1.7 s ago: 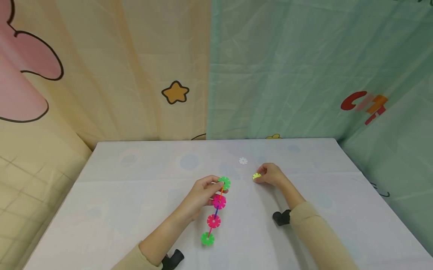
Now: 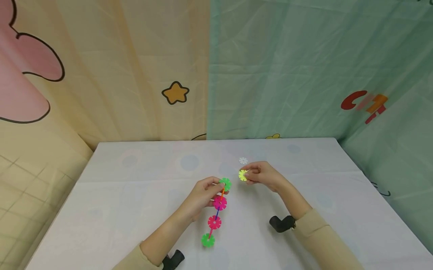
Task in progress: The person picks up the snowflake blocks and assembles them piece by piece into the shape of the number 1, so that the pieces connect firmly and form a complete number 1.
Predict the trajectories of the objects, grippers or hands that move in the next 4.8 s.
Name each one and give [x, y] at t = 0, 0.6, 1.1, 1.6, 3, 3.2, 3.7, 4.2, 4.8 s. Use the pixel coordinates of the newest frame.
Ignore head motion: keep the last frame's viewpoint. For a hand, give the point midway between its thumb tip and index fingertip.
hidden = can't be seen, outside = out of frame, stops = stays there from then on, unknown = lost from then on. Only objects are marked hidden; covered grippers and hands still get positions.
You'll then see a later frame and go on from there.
multicolored chain of snowflake blocks: [217, 214] [218, 214] [218, 215] [218, 216] [217, 217] [217, 217] [217, 220] stops
yellow snowflake block: [243, 175] [236, 175] [231, 174] [229, 175] [225, 178] [225, 179] [225, 181] stops
right hand: [242, 174] [235, 172] [230, 172] [227, 173] [224, 176] [223, 176] [223, 179] [225, 179] [224, 183]

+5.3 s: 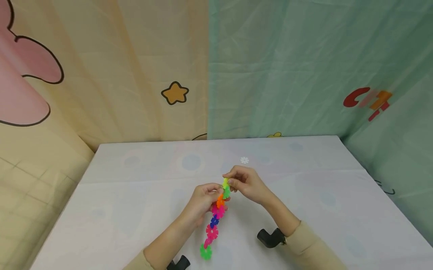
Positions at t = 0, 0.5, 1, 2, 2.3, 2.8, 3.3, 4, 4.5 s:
multicolored chain of snowflake blocks: [214, 221] [217, 219] [216, 223] [220, 221] [219, 216] [220, 218] [222, 215] [221, 218] [220, 218]
yellow snowflake block: [225, 183] [229, 179] [228, 181] [222, 177] [220, 174] [222, 174] stops
left hand: [224, 191] [227, 189] [229, 185] [224, 180] [222, 176] [224, 176] stops
right hand: [224, 182] [227, 178] [225, 180] [238, 165] [244, 165] [250, 163] [246, 159] stops

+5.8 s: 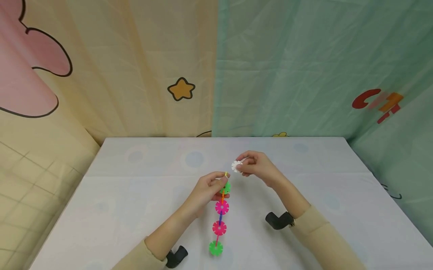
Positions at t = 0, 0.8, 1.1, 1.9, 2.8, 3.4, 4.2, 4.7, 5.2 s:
multicolored chain of snowflake blocks: [221, 218] [221, 220] [219, 220] [219, 223] [220, 221] [223, 221] [223, 213] [224, 210] [226, 206]
white snowflake block: [237, 167] [230, 169] [229, 169] [227, 172] [223, 171] [225, 172] [219, 166] [219, 165] [221, 162]
left hand: [228, 179] [229, 181] [229, 180] [228, 184] [225, 182] [226, 183] [221, 176] [221, 174] [222, 170]
right hand: [235, 165] [229, 166] [227, 166] [224, 170] [221, 169] [225, 169] [227, 207] [225, 212] [227, 205]

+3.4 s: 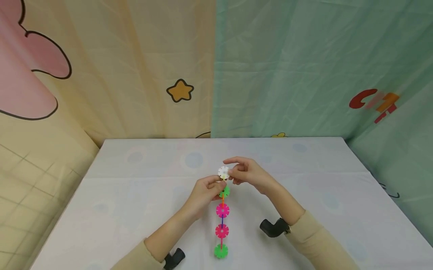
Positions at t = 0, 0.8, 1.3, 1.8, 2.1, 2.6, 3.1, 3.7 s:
multicolored chain of snowflake blocks: [223, 221] [223, 213] [224, 210] [225, 206] [227, 199] [226, 189] [225, 182] [225, 178]
yellow snowflake block: [224, 178] [219, 172] [219, 171] [221, 168] [223, 164] [224, 159] [222, 155] [223, 154]
white snowflake block: [224, 172] [218, 166] [218, 165] [220, 162] [222, 158] [224, 152] [221, 149] [223, 148]
left hand: [225, 183] [220, 176] [220, 174] [222, 171] [221, 165] [220, 160] stops
right hand: [224, 169] [226, 207] [225, 212] [226, 205] [228, 197] [226, 188] [226, 180] [226, 177]

